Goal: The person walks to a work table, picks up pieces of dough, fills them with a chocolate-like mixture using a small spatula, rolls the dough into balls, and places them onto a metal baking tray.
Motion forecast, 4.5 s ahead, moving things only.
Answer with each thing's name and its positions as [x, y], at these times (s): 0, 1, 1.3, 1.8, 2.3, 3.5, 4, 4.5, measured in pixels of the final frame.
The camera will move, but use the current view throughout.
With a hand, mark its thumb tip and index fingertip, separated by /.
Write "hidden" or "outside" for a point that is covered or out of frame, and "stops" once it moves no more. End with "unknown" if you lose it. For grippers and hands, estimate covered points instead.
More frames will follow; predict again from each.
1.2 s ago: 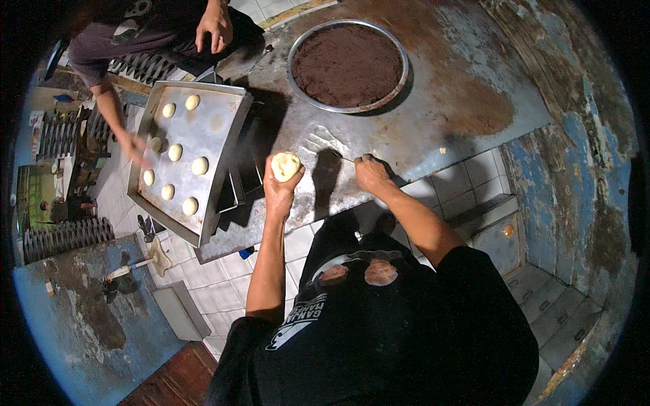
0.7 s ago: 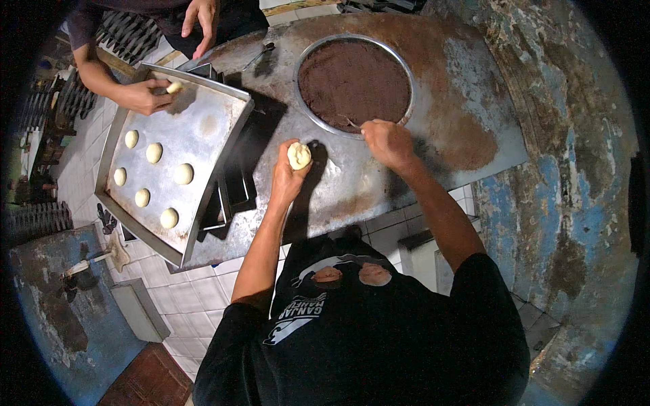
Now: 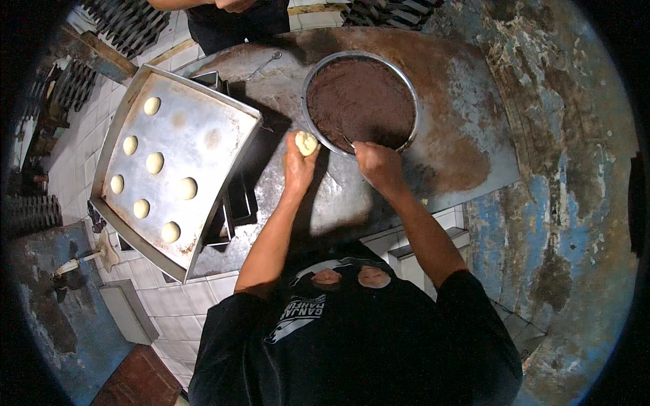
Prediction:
chocolate-filled dough piece: [306, 143] [311, 155] [335, 181] [375, 221] [381, 254] [372, 276] [249, 208] [208, 142]
small metal spatula spoon: [350, 143] [343, 166] [344, 174] [345, 187] stops
left hand: [318, 146]/[303, 135] [320, 168]/[316, 146] [349, 185]/[335, 167] [379, 209]/[372, 197] [384, 244]/[379, 218] [334, 256]/[358, 231] [218, 204]/[261, 173] [155, 246]/[153, 210]
right hand: [357, 150]/[362, 150] [347, 177]/[351, 162] [349, 192]/[341, 173] [375, 208]/[385, 183] [393, 235]/[404, 198] [339, 279]/[348, 263] [251, 183]/[247, 185] [216, 143]/[203, 131]

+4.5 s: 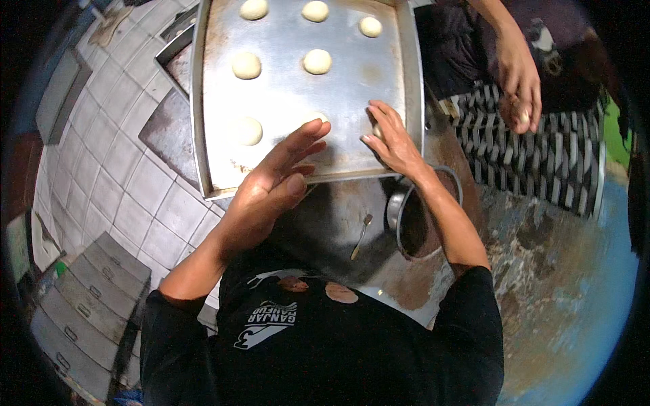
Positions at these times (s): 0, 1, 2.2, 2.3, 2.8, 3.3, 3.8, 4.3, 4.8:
chocolate-filled dough piece: [379, 130] [383, 135] [383, 135] [380, 133] [340, 82] outside [214, 28] [219, 36] [219, 36]
square metal baking tray: [308, 81] [308, 81] [317, 70] [311, 71] [269, 42] outside [196, 30] [206, 31] [206, 31]
left hand: [308, 181]/[319, 124] [196, 340]/[169, 311] [48, 164]/[56, 149] [55, 144]/[66, 129] [124, 56]/[141, 51] [122, 27]/[128, 21] [159, 39]/[162, 34] [153, 47]/[153, 46] [98, 49]/[102, 52]
right hand: [372, 133]/[375, 111] [381, 81]/[353, 76] [244, 158]/[242, 150] [239, 166]/[239, 155] [163, 143]/[178, 132] [123, 66]/[139, 68] [159, 127]/[165, 135] [169, 115]/[173, 123] [180, 49]/[182, 53]

